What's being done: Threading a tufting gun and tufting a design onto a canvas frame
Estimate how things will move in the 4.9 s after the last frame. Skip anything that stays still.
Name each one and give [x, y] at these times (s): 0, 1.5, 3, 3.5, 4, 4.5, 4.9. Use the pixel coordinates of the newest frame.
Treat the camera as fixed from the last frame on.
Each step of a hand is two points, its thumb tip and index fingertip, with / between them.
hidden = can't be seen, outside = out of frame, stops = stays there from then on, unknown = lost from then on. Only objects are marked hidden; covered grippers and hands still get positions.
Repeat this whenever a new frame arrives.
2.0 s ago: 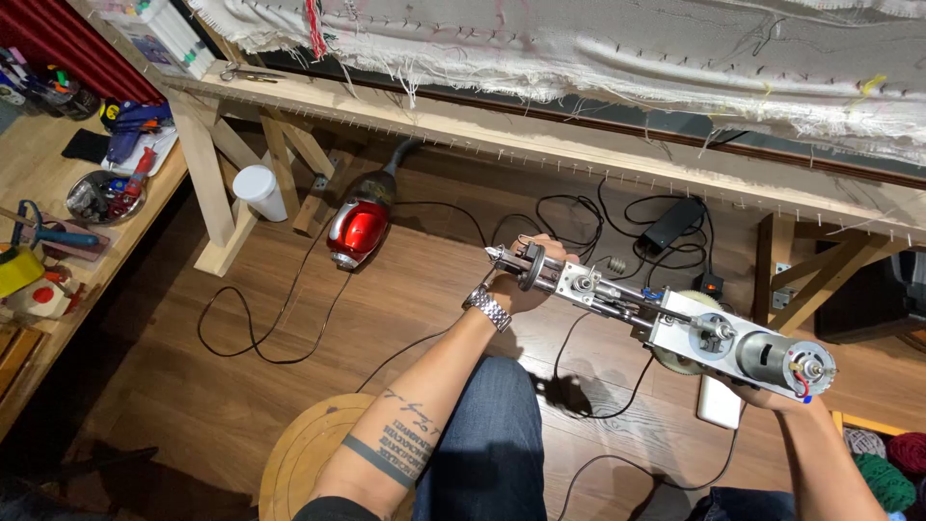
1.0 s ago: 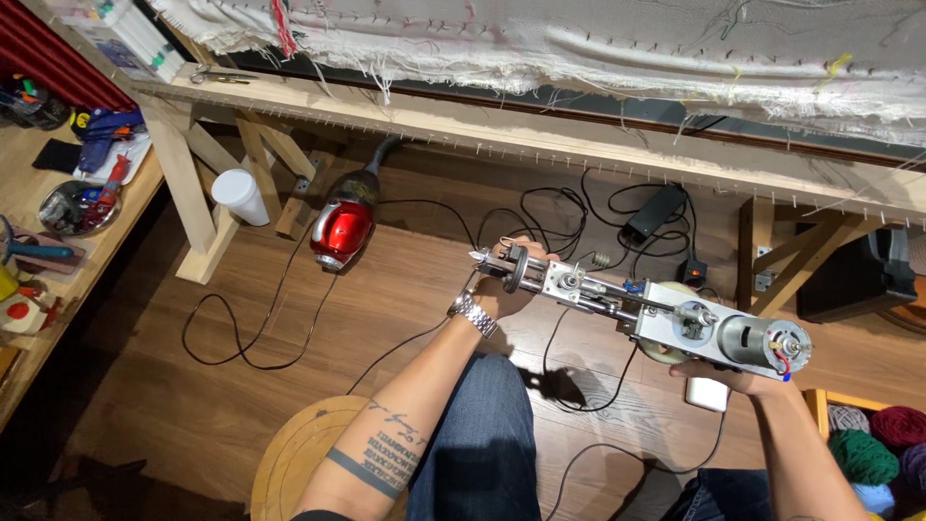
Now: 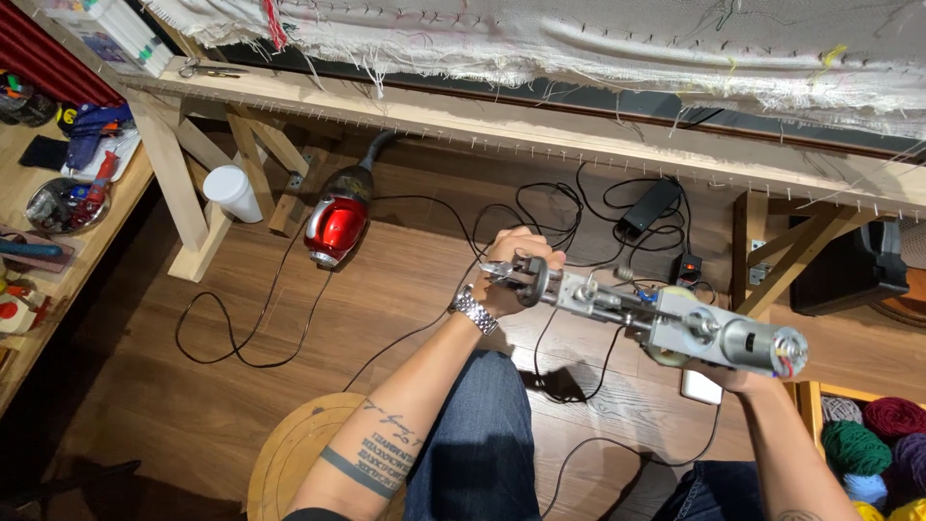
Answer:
metal tufting gun: [644, 313] [504, 269] [515, 268] stops
red handheld vacuum: [337, 223] [337, 223] [327, 209] [347, 191] [355, 171] [355, 171] hidden
left hand: [563, 257]/[538, 281] [478, 261]/[481, 254] [361, 217]/[344, 212] [343, 223]/[340, 225] [465, 177]/[469, 166] [697, 305]/[703, 299] outside
right hand: [725, 325]/[679, 316] [705, 304]/[706, 299] [495, 205]/[502, 204] [510, 193]/[517, 195] [614, 224]/[616, 227] [683, 305]/[685, 299] outside

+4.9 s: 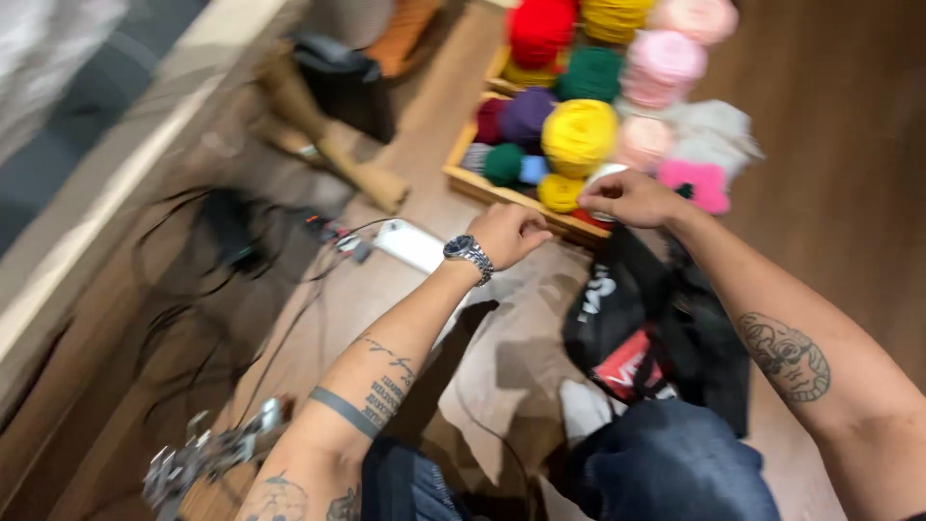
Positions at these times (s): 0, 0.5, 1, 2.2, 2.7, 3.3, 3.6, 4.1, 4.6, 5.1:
black fabric bag: [658, 326] [659, 332] [676, 340] [672, 348] [681, 348] [682, 336] [700, 361] [700, 361] hidden hidden
dark brown yarn ball: hidden hidden hidden [668, 370] [672, 368] [692, 361] [691, 296] [484, 181] [340, 188] [280, 220]
left hand: [549, 233]/[548, 226] [647, 322]/[652, 316] [687, 396]/[644, 371] [598, 370]/[599, 363] [612, 408]/[622, 377] [606, 383]/[589, 347] [669, 294]/[650, 250] [461, 190]/[473, 170] [376, 234]/[302, 178] [340, 254]/[226, 220]
right hand: [580, 207]/[579, 204] [698, 340]/[695, 322] [779, 315]/[785, 298] [674, 356]/[667, 322] [683, 379]/[690, 359] [698, 357]/[704, 358] [707, 294]/[698, 265] [532, 153]/[525, 143] [385, 162]/[373, 140] [315, 197]/[282, 173]

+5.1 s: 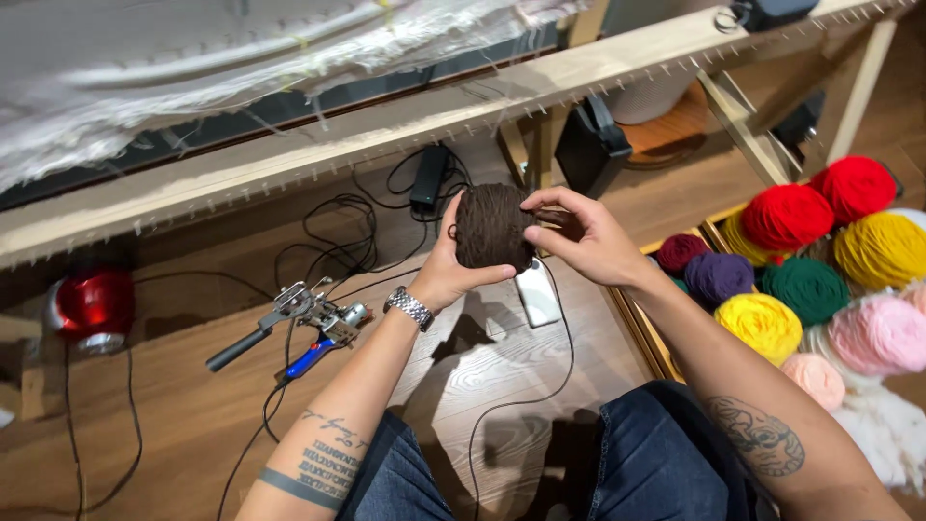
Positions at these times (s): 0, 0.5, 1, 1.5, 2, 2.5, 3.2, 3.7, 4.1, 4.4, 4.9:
dark brown yarn ball: [495, 227] [455, 227] [410, 229] [433, 221] [420, 222] [385, 294] [443, 367] [422, 356] stops
left hand: [507, 276]/[458, 194] [464, 241]/[409, 207] [393, 220]/[406, 218] [384, 220]/[441, 212] [367, 220]/[427, 214] [351, 278]/[380, 280] [412, 339]/[406, 351] [397, 353]/[398, 363] [294, 336]/[257, 309] [304, 327]/[281, 313] [307, 321]/[290, 299]
right hand: [530, 233]/[524, 203] [506, 212]/[502, 205] [505, 231]/[484, 223] [461, 246]/[461, 226] [476, 241]/[477, 231] [554, 164]/[534, 184] [492, 187]/[495, 216] [429, 141]/[416, 176] [422, 267]/[427, 272] [376, 263]/[374, 268] [351, 282]/[347, 283]

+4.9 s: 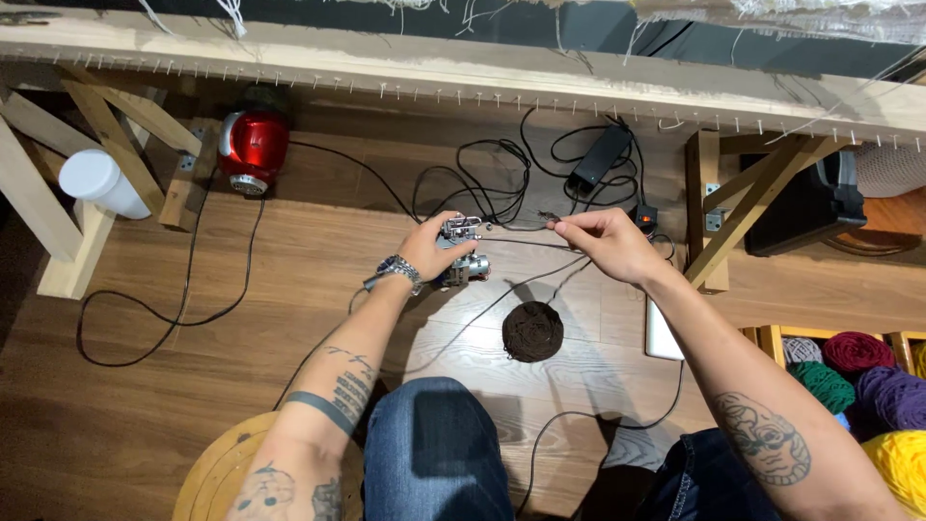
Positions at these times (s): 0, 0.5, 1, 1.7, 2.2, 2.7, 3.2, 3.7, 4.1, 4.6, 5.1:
metal tufting gun: [460, 249] [437, 270] [432, 277] stops
left hand: [473, 246]/[459, 217] [449, 273]/[435, 227] [517, 207]/[519, 199] [523, 207]/[533, 232] [529, 227]/[518, 211] [507, 192]/[511, 193] [450, 138]/[432, 144] [348, 65]/[323, 62] outside outside [440, 235]/[441, 228]
right hand: [555, 228]/[547, 228] [527, 234]/[513, 227] [526, 221]/[510, 210] [519, 207]/[513, 200] [524, 206]/[514, 197] [511, 195]/[501, 184] [452, 149]/[441, 133] [391, 73]/[380, 57] outside/[473, 2] [489, 71]/[486, 73] [485, 243]/[482, 242]

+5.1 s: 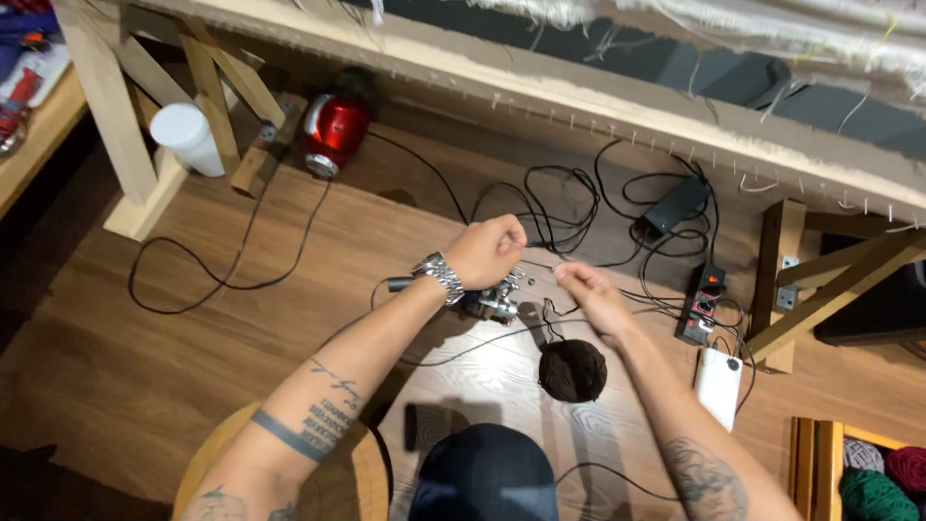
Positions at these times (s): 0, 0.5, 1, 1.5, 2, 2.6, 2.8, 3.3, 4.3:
left hand: [518, 252]/[519, 244] [520, 247]/[519, 249] [529, 244]/[526, 246] [531, 264]/[530, 267] [496, 235]/[505, 231] [483, 259]/[488, 261] [487, 260]/[494, 260] [485, 265]/[492, 259] [492, 261]/[498, 257]
right hand: [557, 269]/[553, 266] [533, 292]/[530, 288] [529, 285]/[524, 281] [532, 292]/[525, 278] [522, 278]/[525, 267] [539, 248]/[547, 245] [530, 261]/[529, 252] [517, 272]/[516, 259] [512, 276]/[512, 262]

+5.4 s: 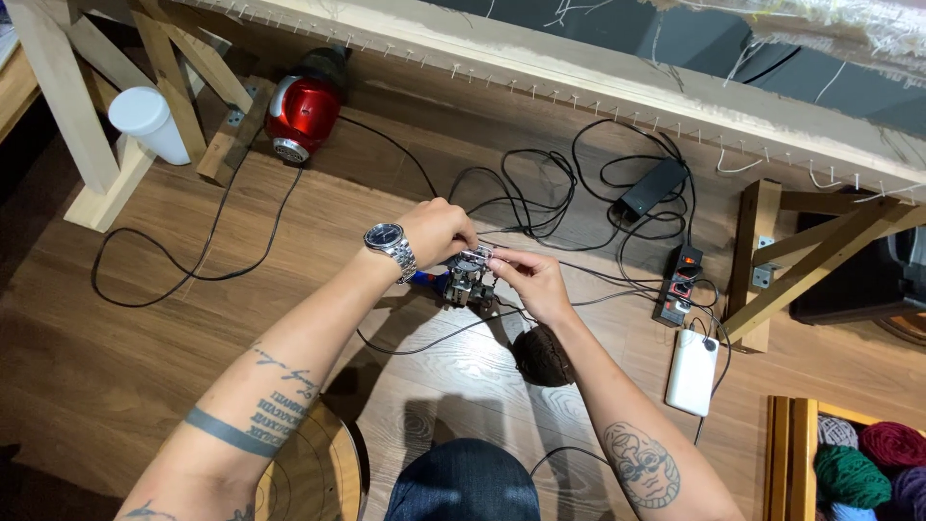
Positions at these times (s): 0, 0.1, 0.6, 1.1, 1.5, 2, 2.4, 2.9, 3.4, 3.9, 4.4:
wire threader with red tassel: hidden hidden hidden hidden hidden hidden hidden [434, 249] [448, 264] hidden hidden
left hand: [463, 245]/[470, 251] [467, 248]/[475, 247] [500, 253]/[500, 254] [497, 254]/[506, 250] [501, 251]/[500, 244] [504, 266]/[497, 259] [509, 254]/[496, 259] [495, 290]/[492, 291] [464, 269]/[455, 259] [444, 248]/[448, 244] [450, 248]/[452, 244]
right hand: [489, 262]/[492, 247] [493, 259]/[493, 248] [513, 262]/[512, 251] [522, 245]/[518, 237] [517, 262]/[499, 257] [523, 266]/[514, 275] [524, 265]/[513, 271] [503, 261]/[495, 255] [507, 258]/[499, 251] [507, 262]/[497, 256] [509, 266]/[500, 259]

